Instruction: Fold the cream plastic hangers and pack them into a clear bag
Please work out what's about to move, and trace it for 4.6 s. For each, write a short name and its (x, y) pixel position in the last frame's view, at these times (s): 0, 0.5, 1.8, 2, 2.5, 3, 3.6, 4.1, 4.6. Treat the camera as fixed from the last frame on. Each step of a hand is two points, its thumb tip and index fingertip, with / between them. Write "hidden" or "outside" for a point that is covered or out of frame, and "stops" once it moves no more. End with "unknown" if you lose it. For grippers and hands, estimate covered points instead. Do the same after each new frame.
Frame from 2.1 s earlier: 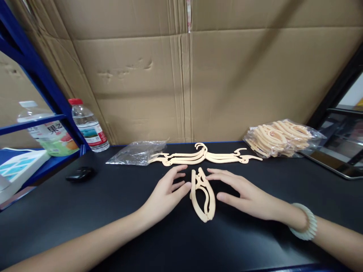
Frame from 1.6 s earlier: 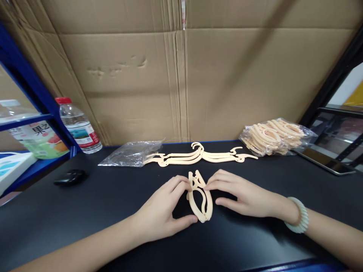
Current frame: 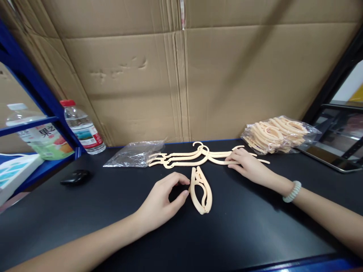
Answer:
cream folding plastic hanger: (207, 155) (222, 136) (199, 155) (199, 154) (196, 153) (203, 172) (207, 187) (199, 188) (199, 190)
left hand: (186, 190)/(191, 186) (183, 183)/(184, 180) (181, 177)/(181, 168) (181, 177)/(181, 168) (178, 172)/(177, 164) (178, 169)/(174, 173) (183, 171)/(181, 176) (190, 176)/(188, 176) (193, 183)/(192, 178)
right hand: (228, 164)/(227, 163) (241, 147)/(241, 147) (241, 157)/(231, 155) (236, 158)/(228, 154) (230, 159)/(228, 152) (239, 148)/(238, 153) (225, 171)/(227, 169) (221, 194)/(204, 185) (220, 213)/(200, 186)

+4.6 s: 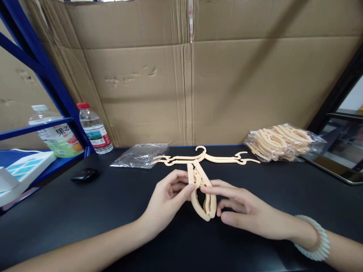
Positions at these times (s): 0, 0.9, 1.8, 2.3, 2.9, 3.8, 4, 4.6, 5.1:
cream folding plastic hanger: (203, 194) (204, 193) (197, 180) stops
cream folding plastic hanger: (202, 192) (224, 183) (219, 178) (216, 177) stops
cream folding plastic hanger: (204, 155) (204, 155) (204, 155) (204, 154) (208, 150) (199, 157) (201, 159) (199, 158) (205, 185)
left hand: (196, 185)/(195, 180) (206, 229)/(214, 200) (198, 225)/(206, 190) (189, 195)/(198, 180) (187, 191)/(195, 178) (181, 175)/(180, 166) (180, 172)/(176, 165) (178, 169)/(172, 162) (191, 176)/(189, 173)
right hand: (221, 215)/(202, 188) (224, 185)/(215, 178) (217, 204)/(205, 183) (235, 161)/(229, 158) (236, 157)/(236, 160) (235, 164)/(229, 164) (240, 159)/(235, 159) (234, 163)/(231, 156) (223, 182)/(224, 178)

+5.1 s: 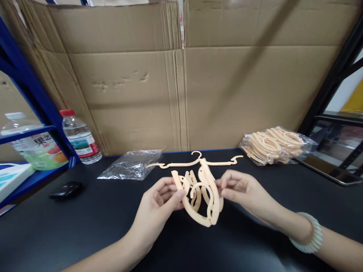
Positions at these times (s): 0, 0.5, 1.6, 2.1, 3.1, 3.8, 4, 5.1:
cream folding plastic hanger: (201, 197) (200, 199) (202, 209) (230, 181) (227, 186) (225, 182) (225, 183) (227, 188)
left hand: (186, 188)/(184, 184) (191, 194)/(191, 187) (195, 199)/(193, 189) (189, 219)/(202, 209) (195, 234)/(206, 216) (193, 229)/(205, 212) (196, 242)/(210, 211) (194, 225)/(206, 197)
right hand: (220, 194)/(221, 189) (217, 224)/(198, 201) (218, 224)/(200, 215) (228, 181)/(234, 185) (228, 211)/(213, 200) (225, 211)/(215, 205) (226, 210)/(220, 209) (231, 166)/(223, 161)

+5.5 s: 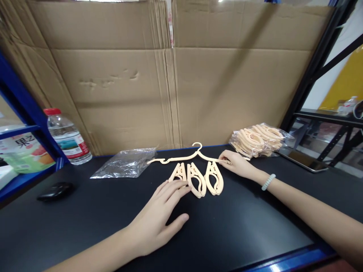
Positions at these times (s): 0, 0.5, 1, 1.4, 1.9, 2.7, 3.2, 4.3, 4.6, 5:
cream folding plastic hanger: (198, 153) (209, 132) (184, 162) (186, 160) (182, 158) (183, 158) (191, 182) (190, 194) (189, 195) (188, 196)
left hand: (184, 212)/(194, 190) (166, 181)/(162, 163) (172, 185)/(173, 174) (170, 180)/(165, 174) (167, 178)/(163, 174) (167, 178)/(161, 171) (168, 177)/(163, 171) (182, 197)/(181, 191) (181, 195)/(172, 194) (183, 194)/(177, 195)
right hand: (220, 160)/(221, 163) (232, 148)/(232, 147) (219, 166)/(212, 165) (226, 158)/(221, 155) (225, 162)/(215, 160) (221, 163)/(215, 155) (224, 157)/(223, 154) (212, 215)/(192, 193) (213, 220)/(193, 198) (211, 221)/(191, 204)

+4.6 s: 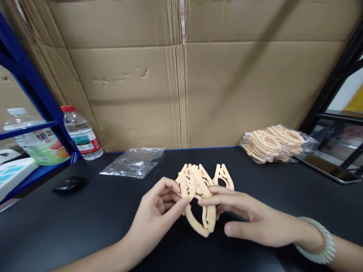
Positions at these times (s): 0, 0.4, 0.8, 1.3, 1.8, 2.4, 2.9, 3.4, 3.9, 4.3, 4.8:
cream folding plastic hanger: (183, 179) (183, 179) (183, 179) (183, 179) (185, 179) (179, 159) stops
cream folding plastic hanger: (205, 179) (205, 179) (205, 179) (205, 179) (204, 182) (195, 159) stops
cream folding plastic hanger: (223, 181) (223, 181) (223, 181) (223, 181) (223, 180) (210, 158) stops
cream folding plastic hanger: (199, 202) (198, 203) (236, 168) (244, 184) (244, 182) (225, 158) (225, 159) (230, 163) stops
clear plastic bag: (133, 162) (133, 162) (133, 162) (133, 162) (133, 162) (133, 162) (143, 152) (213, 204) (217, 203) (215, 208) (210, 208)
left hand: (190, 199)/(180, 197) (191, 198)/(185, 199) (188, 203)/(192, 199) (187, 207)/(194, 200) (195, 225)/(203, 195) (172, 170)/(174, 159) (144, 163)/(146, 162) (187, 219)/(188, 219) (188, 225)/(192, 234) (188, 231)/(190, 233) (191, 215)/(188, 214)
right hand: (226, 232)/(203, 205) (223, 233)/(201, 211) (237, 168)/(229, 166) (240, 181)/(242, 181) (214, 221)/(206, 186) (207, 178)/(202, 158) (221, 167)/(217, 163) (222, 186)/(217, 179) (220, 218)/(209, 199) (221, 208)/(207, 197) (220, 205)/(202, 198)

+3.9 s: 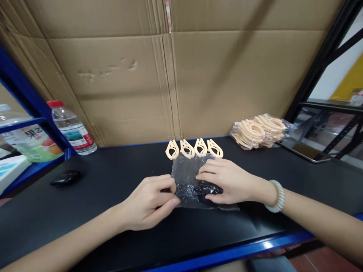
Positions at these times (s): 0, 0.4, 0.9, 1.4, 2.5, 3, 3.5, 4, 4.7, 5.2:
cream folding plastic hanger: (215, 148) (215, 148) (215, 148) (213, 149) (249, 171) (228, 216) (213, 243) (200, 204) (199, 191) (201, 186)
clear plastic bag: (201, 182) (199, 187) (196, 187) (198, 187) (195, 190) (197, 189) (195, 192) (193, 194) (187, 193) (191, 179)
left hand: (176, 201)/(181, 209) (178, 207)/(178, 208) (181, 196)/(178, 194) (175, 193)/(180, 200) (176, 198)/(183, 198) (180, 194)/(184, 195) (178, 193)/(181, 197) (178, 193)/(180, 197) (186, 216)/(196, 210) (229, 263)/(218, 195)
right hand: (206, 196)/(198, 182) (206, 188)/(195, 180) (205, 185)/(190, 180) (211, 155)/(203, 151) (262, 177)/(255, 173) (263, 226)/(252, 225) outside/(224, 259) (214, 230)/(199, 213) (214, 215)/(203, 201) (220, 213)/(206, 198)

